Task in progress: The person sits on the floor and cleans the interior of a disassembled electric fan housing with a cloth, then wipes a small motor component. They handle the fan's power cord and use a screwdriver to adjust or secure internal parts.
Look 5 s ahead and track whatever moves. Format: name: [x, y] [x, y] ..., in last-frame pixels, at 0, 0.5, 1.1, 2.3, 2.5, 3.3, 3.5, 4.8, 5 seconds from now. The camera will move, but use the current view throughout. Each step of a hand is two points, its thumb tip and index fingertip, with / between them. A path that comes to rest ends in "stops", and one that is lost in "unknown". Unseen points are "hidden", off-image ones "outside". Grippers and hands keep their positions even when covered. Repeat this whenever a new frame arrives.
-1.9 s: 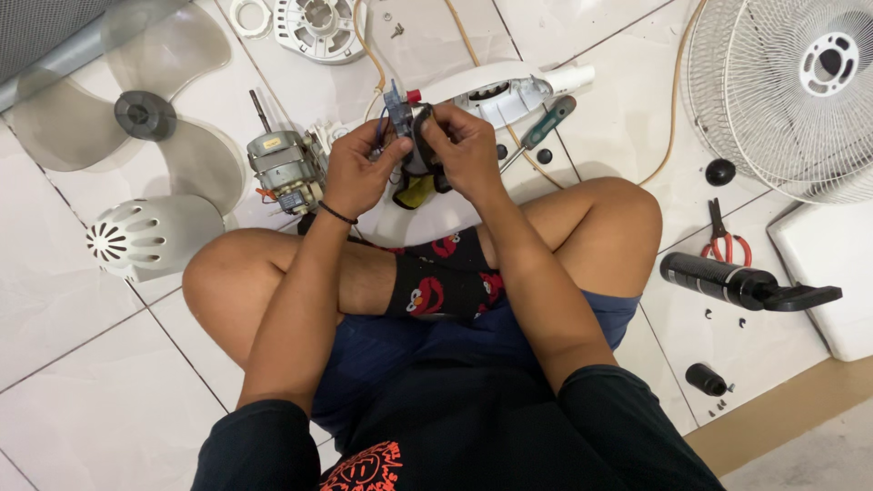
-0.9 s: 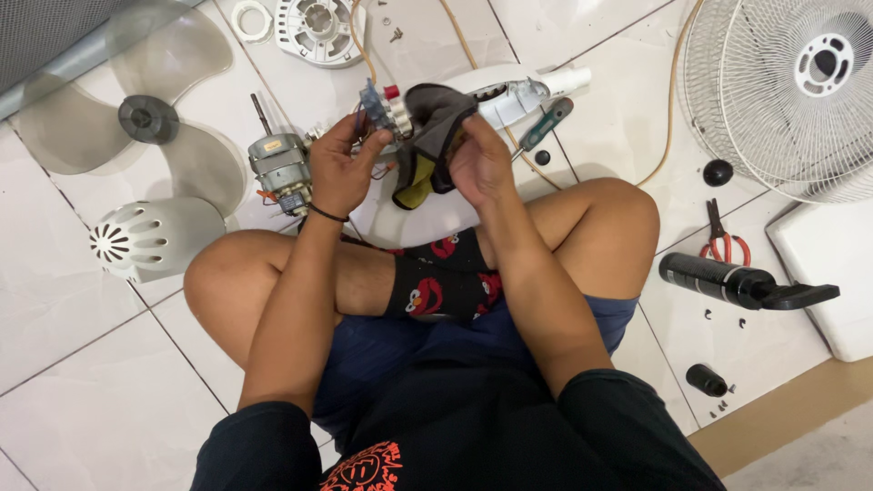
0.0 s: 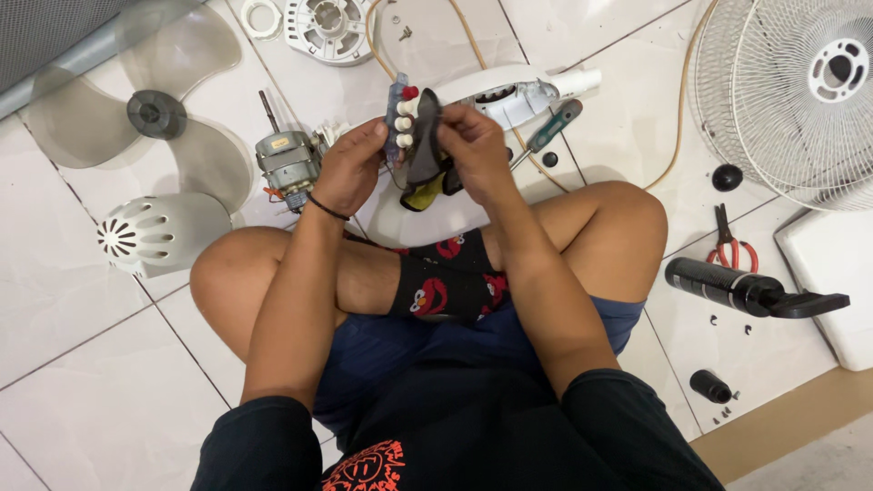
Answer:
push-button switch assembly: [401, 116] [406, 117] [405, 114] [411, 117] [415, 118] [415, 117] [404, 114] [406, 124] [421, 151]
gray and yellow cloth: [427, 153] [418, 169] [415, 169] [423, 169] [425, 165] [431, 163] [423, 163] [439, 152] [435, 187]
left hand: [382, 126]/[406, 130] [387, 128]/[410, 119] [391, 130]/[407, 117] [408, 142]/[405, 118] [408, 143]/[407, 119] [411, 143]/[407, 120] [406, 141]/[403, 116] [400, 146]/[403, 127] [414, 171]/[411, 149]
right hand: [439, 129]/[436, 118] [421, 129]/[415, 128] [420, 130]/[418, 131] [429, 128]/[429, 129] [436, 126]/[433, 128] [438, 115]/[436, 118] [423, 132]/[425, 120] [470, 123]/[466, 120] [450, 151]/[455, 137]

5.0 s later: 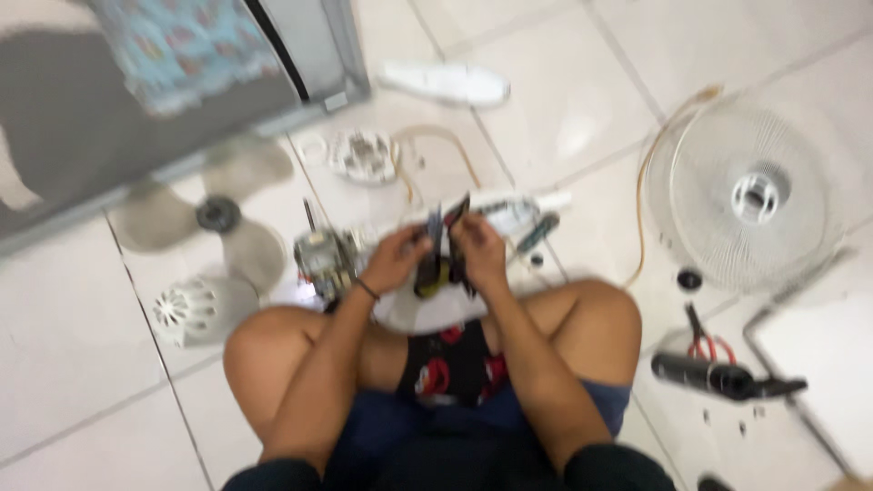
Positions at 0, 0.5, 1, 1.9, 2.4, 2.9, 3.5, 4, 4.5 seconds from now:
push-button switch assembly: [434, 229] [441, 244] [410, 182] [415, 187] [416, 193] [421, 196] [389, 191] [391, 203] [397, 205]
gray and yellow cloth: [445, 259] [454, 292] [437, 213] [443, 212] [430, 183] [441, 209] [457, 203] [432, 227] [448, 222]
left hand: [428, 244]/[426, 228] [439, 263]/[434, 242] [413, 197]/[409, 182] [421, 202]/[416, 181] [419, 204]/[414, 187] [423, 211]/[419, 191] [380, 189]/[382, 188] [382, 201]/[387, 183] [387, 205]/[393, 181]
right hand: [457, 230]/[461, 221] [454, 245]/[455, 238] [420, 177]/[420, 174] [427, 188]/[426, 178] [434, 192]/[432, 184] [434, 196]/[434, 189] [486, 179]/[478, 178] [437, 221]/[441, 202] [466, 217]/[449, 211]

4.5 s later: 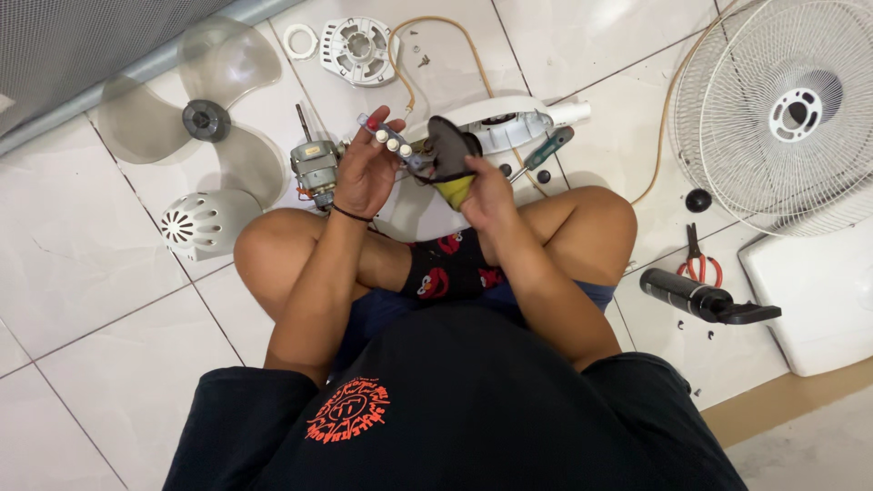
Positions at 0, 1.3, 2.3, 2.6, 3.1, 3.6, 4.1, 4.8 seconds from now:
push-button switch assembly: [390, 142] [396, 138] [412, 138] [410, 143] [404, 136] [396, 145] [443, 167] [515, 136]
gray and yellow cloth: [449, 160] [443, 150] [442, 137] [430, 118] [435, 148] [632, 196] [631, 177] [631, 177]
left hand: [378, 142]/[386, 110] [399, 159]/[393, 123] [406, 164]/[400, 136] [409, 172]/[386, 132] [410, 179]/[396, 143] [405, 168]/[388, 148] [445, 176]/[435, 175] [424, 174]/[409, 168]
right hand: [470, 156]/[451, 146] [419, 194]/[427, 142] [451, 135]/[451, 112] [432, 140]/[427, 116] [434, 181]/[422, 165] [749, 210]/[758, 190] [544, 184]/[563, 157] [506, 160]/[523, 134]

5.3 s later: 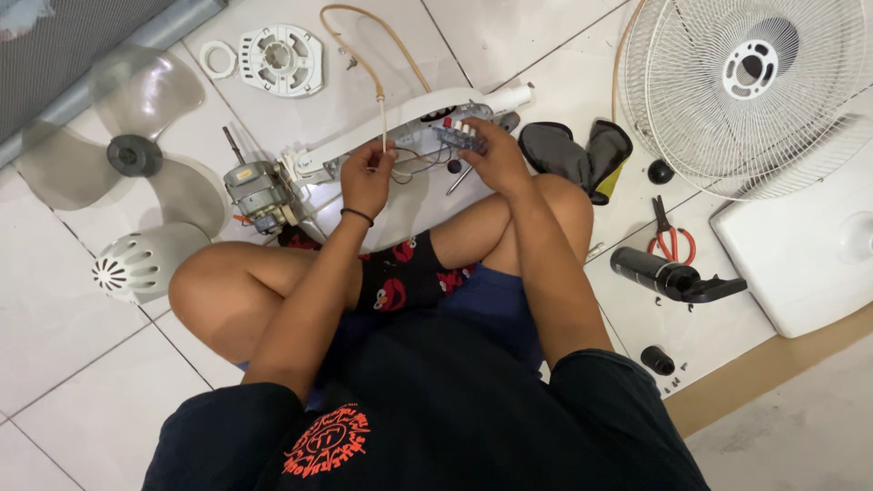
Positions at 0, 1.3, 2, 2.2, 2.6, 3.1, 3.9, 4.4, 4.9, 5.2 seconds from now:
push-button switch assembly: [457, 135] [366, 182] stops
white fan neck housing with motor: [406, 128] [426, 123] [392, 84] [388, 84] [396, 90] [387, 82] [395, 82] [422, 106] [421, 120] [411, 131]
teal-handled screwdriver: [505, 124] [505, 124] [495, 143] [496, 142] [485, 144] [460, 170] [410, 223] stops
yellowed power cord: [408, 53] [409, 44] [455, 133] [454, 128] [445, 135] [445, 133] [455, 152] [394, 55] [616, 30] [603, 43]
left hand: [393, 153]/[392, 147] [367, 135]/[372, 106] [328, 117]/[331, 85] [325, 110]/[324, 83] [333, 111]/[331, 85] [328, 111]/[328, 81] [327, 112]/[328, 81] [362, 127]/[370, 93] [368, 136]/[380, 103] [337, 160]/[336, 137]
right hand: [461, 156]/[466, 122] [480, 163]/[481, 157] [486, 173]/[496, 158] [488, 162]/[500, 155] [478, 149]/[474, 137] [482, 158]/[469, 143] [499, 185]/[503, 169] [565, 76]/[571, 77] [623, 46]/[630, 29] [616, 65]/[621, 42]

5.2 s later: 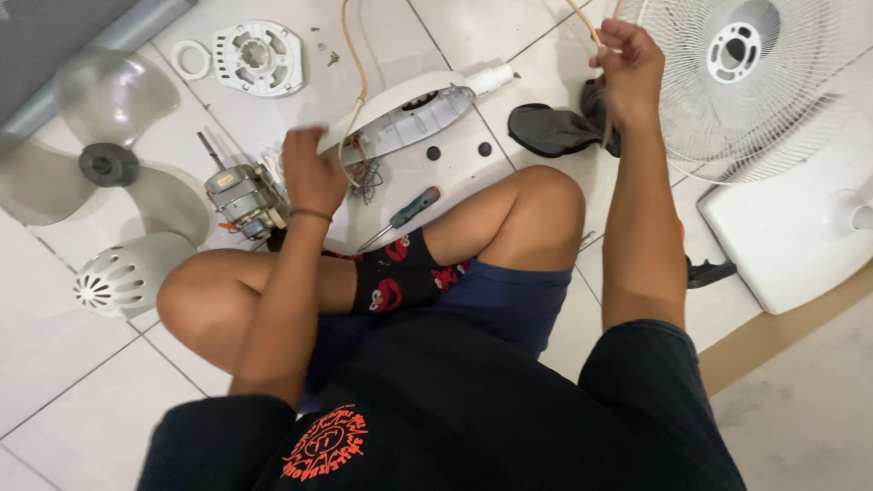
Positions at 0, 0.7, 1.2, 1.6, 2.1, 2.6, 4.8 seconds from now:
yellowed power cord: [589, 25] [439, 51] [439, 51] [439, 51] [439, 51] [497, 55] [556, 15]
left hand: [326, 157]/[324, 133] [350, 194]/[340, 186] [340, 206]/[335, 198] [349, 180]/[362, 177] [198, 104]/[197, 104] [231, 120]/[223, 129] [345, 177]/[326, 168]
right hand: [602, 50]/[606, 27] [419, 181]/[417, 175] [371, 198]/[375, 196] [359, 173]/[364, 172] [468, 135]/[463, 126] [611, 229]/[613, 204] unknown

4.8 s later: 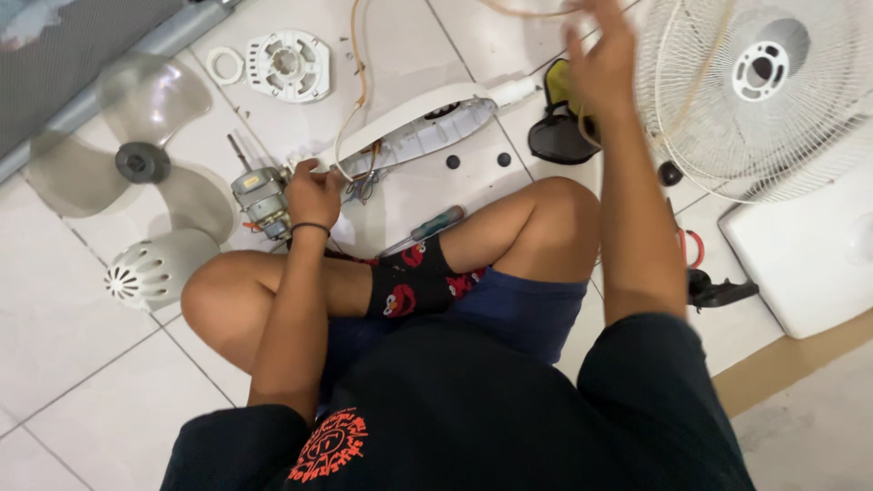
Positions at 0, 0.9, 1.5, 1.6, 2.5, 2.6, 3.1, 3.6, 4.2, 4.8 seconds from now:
gray and yellow cloth: [563, 120] [564, 90] [595, 161] [601, 158] [584, 171] [582, 170] [564, 176] [478, 198] [442, 211] [431, 206]
yellowed power cord: [532, 14] [399, 78] [491, 78] [498, 80] [495, 80] [494, 80] [510, 85] [550, 110] [432, 110] [414, 98]
left hand: [336, 171]/[319, 162] [395, 168]/[398, 157] [437, 174]/[439, 164] [437, 170]/[438, 160] [434, 171]/[434, 159] [434, 171]/[434, 160] [447, 183]/[449, 170] [461, 209]/[468, 198] [438, 163]/[441, 157] [430, 145]/[428, 150]

